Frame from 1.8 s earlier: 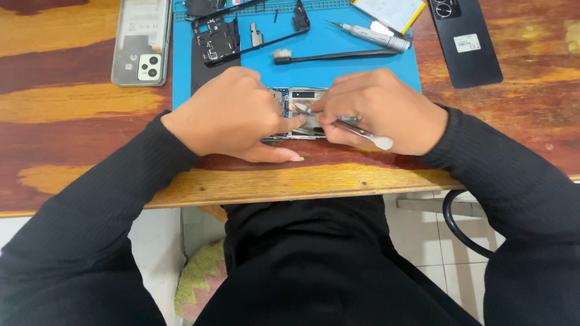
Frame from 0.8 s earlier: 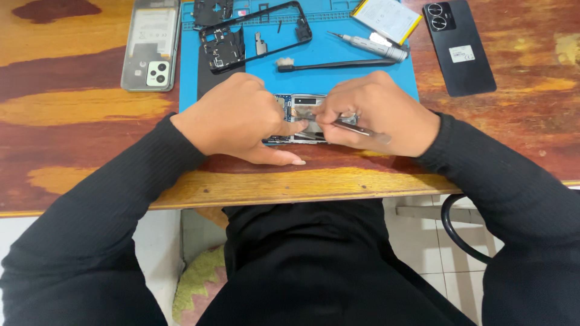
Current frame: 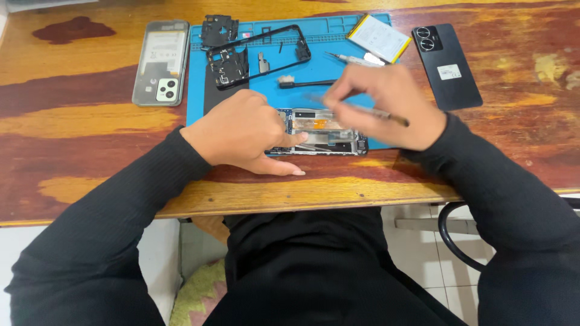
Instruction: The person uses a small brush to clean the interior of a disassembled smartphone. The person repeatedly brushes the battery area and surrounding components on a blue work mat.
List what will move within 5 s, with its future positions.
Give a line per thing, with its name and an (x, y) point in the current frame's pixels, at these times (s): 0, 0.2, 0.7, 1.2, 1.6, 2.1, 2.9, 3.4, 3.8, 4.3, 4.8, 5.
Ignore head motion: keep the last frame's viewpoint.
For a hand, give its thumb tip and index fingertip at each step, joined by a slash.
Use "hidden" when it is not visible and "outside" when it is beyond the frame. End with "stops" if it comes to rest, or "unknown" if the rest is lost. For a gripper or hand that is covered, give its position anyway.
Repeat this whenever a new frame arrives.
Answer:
metal pry tool: (359, 108) (376, 86) (324, 124) (326, 123) (311, 114) (333, 118) (342, 82) (345, 127) (342, 127) (340, 125) (332, 126) (328, 127)
right hand: (336, 111)/(338, 105) (346, 95)/(348, 92) (325, 138)/(312, 126) (321, 137)/(317, 127) (325, 139)/(320, 129) (326, 125)/(319, 116) (353, 95)/(340, 82) (355, 130)/(335, 125) (348, 132)/(328, 122) (337, 130)/(322, 120) (325, 133)/(323, 118) (324, 135)/(322, 120)

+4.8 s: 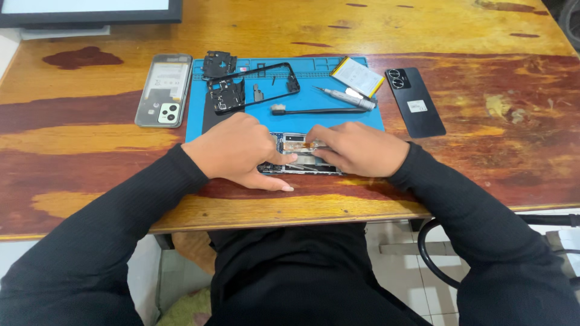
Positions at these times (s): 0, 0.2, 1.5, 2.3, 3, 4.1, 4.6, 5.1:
metal pry tool: (321, 149) (317, 149) hidden (333, 137) hidden hidden (303, 133) (309, 138)
right hand: (315, 155)/(312, 142) (313, 156)/(311, 144) (307, 151)/(302, 141) (300, 151)/(296, 136) (302, 150)/(301, 143) (300, 140)/(304, 136) (299, 139)/(303, 133) (299, 148)/(299, 140)

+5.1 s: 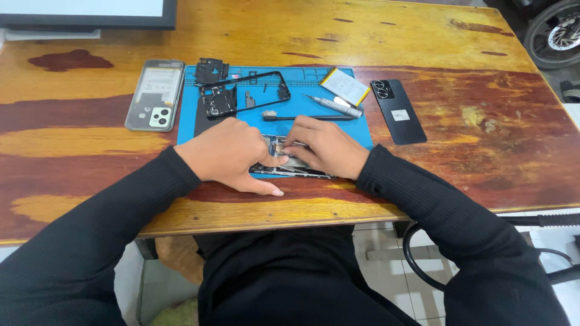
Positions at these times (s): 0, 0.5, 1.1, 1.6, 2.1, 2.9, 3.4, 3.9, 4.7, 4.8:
metal pry tool: (299, 143) (297, 142) (294, 140) (294, 140) (295, 139) (326, 115) (324, 139) (315, 139) (299, 142) (300, 143)
right hand: (289, 153)/(289, 146) (290, 150)/(294, 144) (290, 150)/(290, 143) (294, 146)/(291, 136) (294, 140)/(292, 132) (316, 119)/(312, 111) (316, 145)/(303, 136) (309, 145)/(303, 139) stops

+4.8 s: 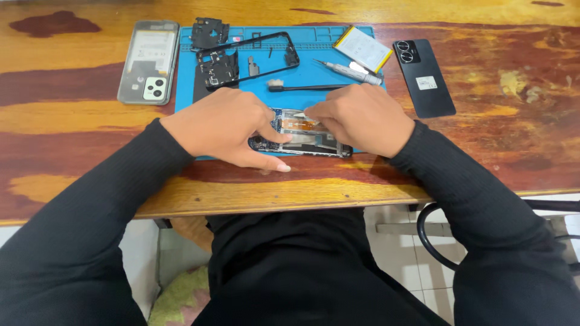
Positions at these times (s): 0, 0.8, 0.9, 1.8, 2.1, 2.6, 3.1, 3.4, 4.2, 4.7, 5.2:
metal pry tool: (308, 116) (308, 115) (313, 115) (325, 119) (325, 119) hidden hidden hidden (364, 74) (336, 79) (353, 106)
small black brush: (319, 88) (319, 88) (319, 88) (319, 88) (319, 88) (319, 88) (319, 88) (319, 88) (319, 88) (317, 81) (335, 120)
right hand: (320, 121)/(310, 114) (318, 119)/(315, 114) (320, 119)/(316, 117) (317, 129)/(313, 126) (316, 128)/(312, 126) (318, 127)/(302, 120) (320, 124)/(302, 118) (319, 127)/(302, 120) (339, 88)/(340, 68) (331, 90)/(338, 84) (336, 118)/(350, 132)

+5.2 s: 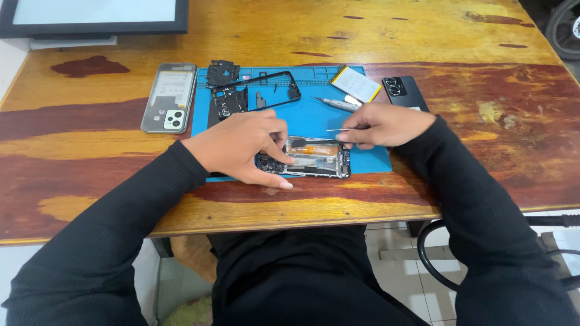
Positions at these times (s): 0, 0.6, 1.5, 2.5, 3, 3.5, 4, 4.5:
metal pry tool: (352, 129) (356, 120) (354, 121) (337, 127) (348, 125) (355, 122) (351, 123) (374, 114)
small black brush: (336, 141) (342, 135) (338, 134) (320, 135) (331, 135) (336, 136) (334, 136) (359, 135)
left hand: (284, 192)/(286, 164) (284, 193)/(284, 163) (282, 187)/(284, 161) (282, 179)/(281, 160) (279, 181)/(278, 159) stops
right hand: (336, 140)/(350, 152) (342, 134)/(365, 145) (340, 135)/(363, 140) (325, 138)/(338, 134) (330, 138)/(352, 142) (333, 136)/(358, 143) (333, 136)/(359, 143) (357, 136)/(384, 136)

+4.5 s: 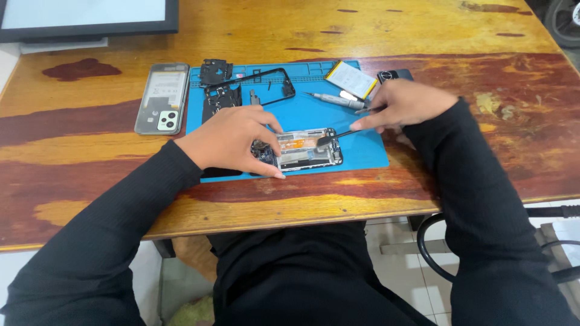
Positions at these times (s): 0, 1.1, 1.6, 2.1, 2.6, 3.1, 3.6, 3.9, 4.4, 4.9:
metal pry tool: (372, 109) (341, 113) (319, 121) (313, 132) (332, 131) (321, 135) (326, 106) (328, 111) (324, 119) (307, 132)
small black brush: (356, 130) (322, 115) stops
right hand: (355, 131)/(382, 131) (330, 123)/(341, 113) (328, 126)/(312, 117) (335, 172)/(314, 150) (335, 138)/(313, 135) (338, 132)/(311, 131) (329, 113)/(323, 100) (334, 116)/(319, 95) (327, 124)/(315, 108) (323, 137)/(309, 133)

